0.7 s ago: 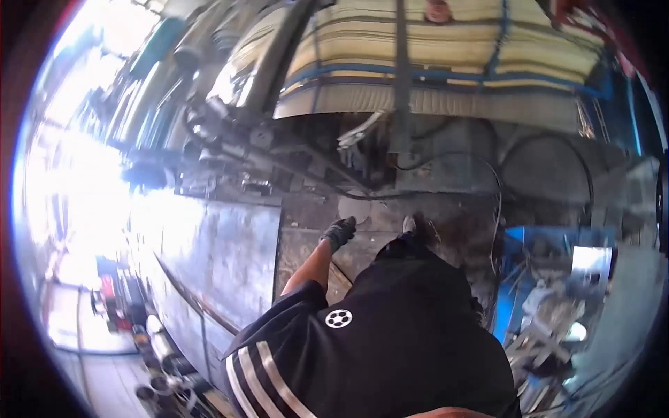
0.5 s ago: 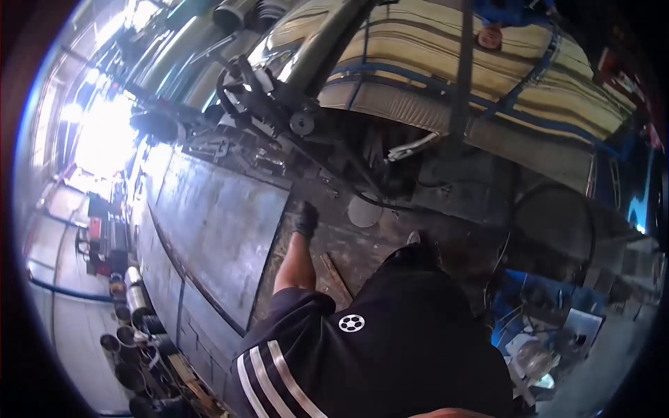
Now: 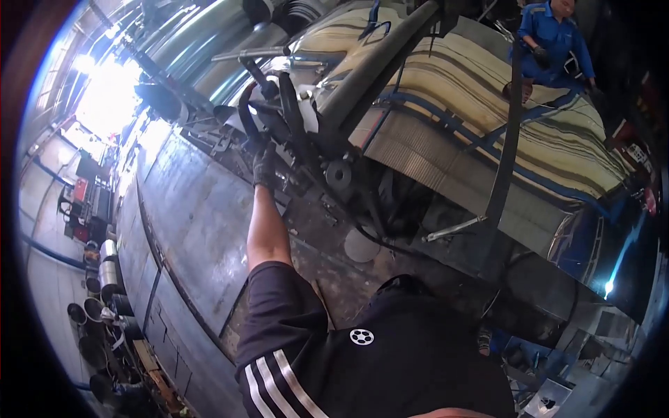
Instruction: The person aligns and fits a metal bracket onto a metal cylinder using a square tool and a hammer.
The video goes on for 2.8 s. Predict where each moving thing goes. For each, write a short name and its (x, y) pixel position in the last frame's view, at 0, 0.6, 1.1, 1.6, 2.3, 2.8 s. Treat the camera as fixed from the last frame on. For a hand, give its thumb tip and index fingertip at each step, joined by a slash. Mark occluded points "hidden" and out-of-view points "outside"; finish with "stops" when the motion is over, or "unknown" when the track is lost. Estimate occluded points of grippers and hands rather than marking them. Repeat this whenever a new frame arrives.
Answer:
welding torch with black hose: (259, 157) (160, 126) (133, 61) outside hidden (585, 322)
left hand: (271, 146)/(270, 145) (192, 96)/(187, 96) (166, 38)/(158, 28) outside (578, 296)/(614, 264) (527, 320)/(532, 302)
right hand: (475, 320)/(474, 321) (478, 305)/(478, 305) (480, 320)/(482, 317) (497, 314)/(500, 310) (540, 328)/(552, 296) (557, 319)/(552, 302)

